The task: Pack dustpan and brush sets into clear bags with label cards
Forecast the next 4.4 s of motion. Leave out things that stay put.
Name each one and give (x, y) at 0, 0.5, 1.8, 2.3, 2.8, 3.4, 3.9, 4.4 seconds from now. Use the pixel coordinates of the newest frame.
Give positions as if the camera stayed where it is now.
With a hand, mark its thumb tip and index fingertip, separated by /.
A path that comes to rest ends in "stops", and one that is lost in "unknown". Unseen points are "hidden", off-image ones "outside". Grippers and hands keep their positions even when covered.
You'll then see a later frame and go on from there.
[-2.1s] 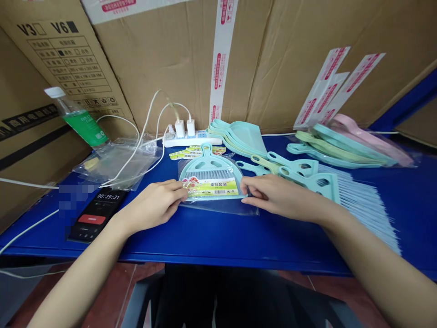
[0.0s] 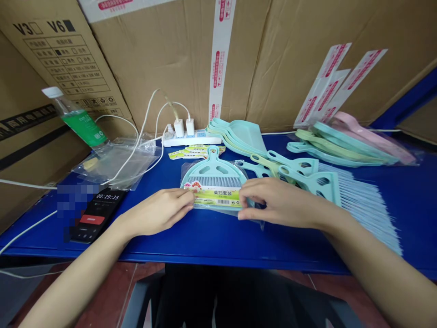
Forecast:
left hand: (194, 204)/(188, 215) (193, 209)/(187, 220) (197, 208)/(187, 215) (195, 213)/(185, 220) (194, 210)/(185, 219) (193, 208)/(185, 217) (189, 207)/(186, 216) (185, 203)/(188, 211)
right hand: (231, 213)/(251, 214) (251, 223)/(245, 222) (245, 210)/(257, 216) (239, 211)/(264, 214) (237, 206)/(260, 210) (241, 205)/(256, 211) (244, 204)/(254, 210) (246, 202)/(239, 201)

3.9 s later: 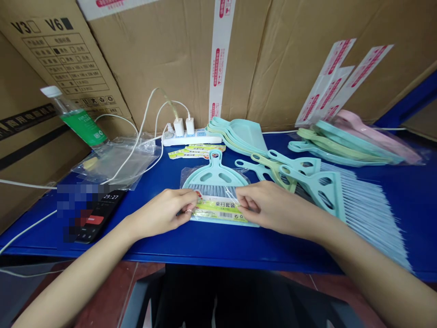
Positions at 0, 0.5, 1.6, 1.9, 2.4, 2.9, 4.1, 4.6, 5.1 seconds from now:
left hand: (188, 207)/(185, 216) (185, 203)/(188, 211) (189, 199)/(216, 204) (189, 200)/(213, 202) (184, 199)/(202, 202) (194, 206)/(202, 202) (187, 202)/(203, 200) (173, 192)/(192, 201) (168, 191)/(187, 201)
right hand: (244, 205)/(254, 211) (246, 203)/(239, 201) (246, 201)/(239, 203) (251, 204)/(244, 205) (253, 200)/(252, 206) (226, 208)/(213, 210) (226, 203)/(228, 212) unknown

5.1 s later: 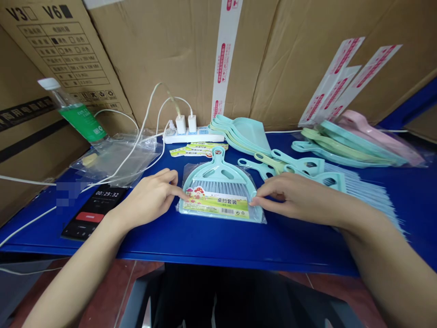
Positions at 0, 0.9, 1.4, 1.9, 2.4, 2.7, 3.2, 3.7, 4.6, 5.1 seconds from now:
left hand: (171, 189)/(189, 200) (175, 186)/(179, 195) (190, 203)/(205, 202) (191, 205)/(212, 201) (191, 203)/(209, 201) (192, 203)/(212, 200) (190, 200)/(206, 200) (181, 192)/(200, 200) (176, 189)/(187, 201) (177, 191)/(185, 202)
right hand: (250, 199)/(262, 214) (245, 196)/(264, 208) (231, 202)/(231, 209) (223, 210)/(216, 205) (224, 208)/(215, 204) (224, 208)/(213, 205) (226, 205)/(224, 211) (226, 204)/(225, 212) (231, 203)/(235, 215) (239, 203)/(241, 217)

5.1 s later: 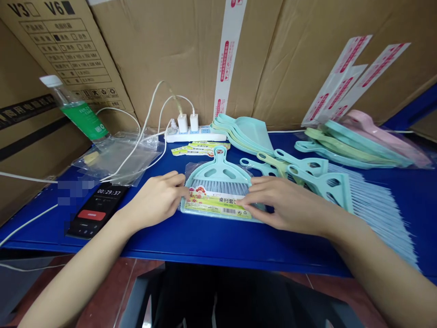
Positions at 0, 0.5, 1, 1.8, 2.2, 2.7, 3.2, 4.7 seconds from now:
mint dustpan and brush set in clear bag with label card: (220, 188) (220, 188) (221, 188) (220, 188) (220, 188) (221, 188) (221, 188) (220, 177)
left hand: (178, 190)/(186, 201) (180, 191)/(184, 202) (191, 201)/(209, 199) (189, 201)/(212, 199) (190, 201)/(213, 198) (188, 200)/(203, 200) (189, 201)/(208, 201) (194, 196)/(188, 203)
right hand: (242, 203)/(243, 217) (254, 201)/(261, 213) (249, 197)/(259, 211) (247, 198)/(259, 210) (247, 199)/(260, 210) (248, 198)/(260, 210) (248, 197)/(260, 208) (238, 175)/(230, 167)

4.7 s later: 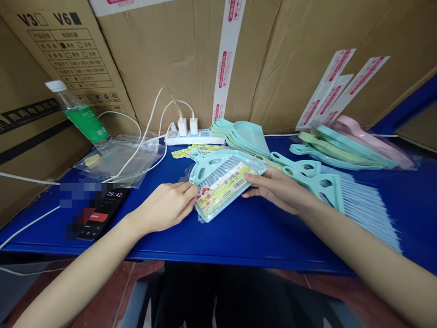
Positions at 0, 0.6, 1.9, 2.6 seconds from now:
mint dustpan and brush set in clear bag with label card: (220, 179) (232, 191) (246, 206) (248, 207)
left hand: (195, 196)/(189, 204) (187, 186)/(190, 170) (205, 202)/(199, 192) (198, 195)/(195, 192)
right hand: (237, 176)/(229, 169) (245, 163)/(235, 166) (253, 178)/(255, 166) (254, 179)/(255, 170)

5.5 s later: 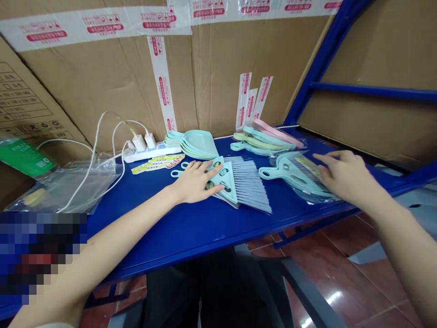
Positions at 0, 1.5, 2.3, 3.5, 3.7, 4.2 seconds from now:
mint hand brush with pale blue bristles: (231, 183) (230, 178) (242, 177) (242, 176) stops
left hand: (224, 187)/(221, 166) (224, 186)/(221, 165) (209, 176)/(210, 163) (205, 168)/(207, 163) (197, 153)/(201, 151) (197, 152)/(199, 153)

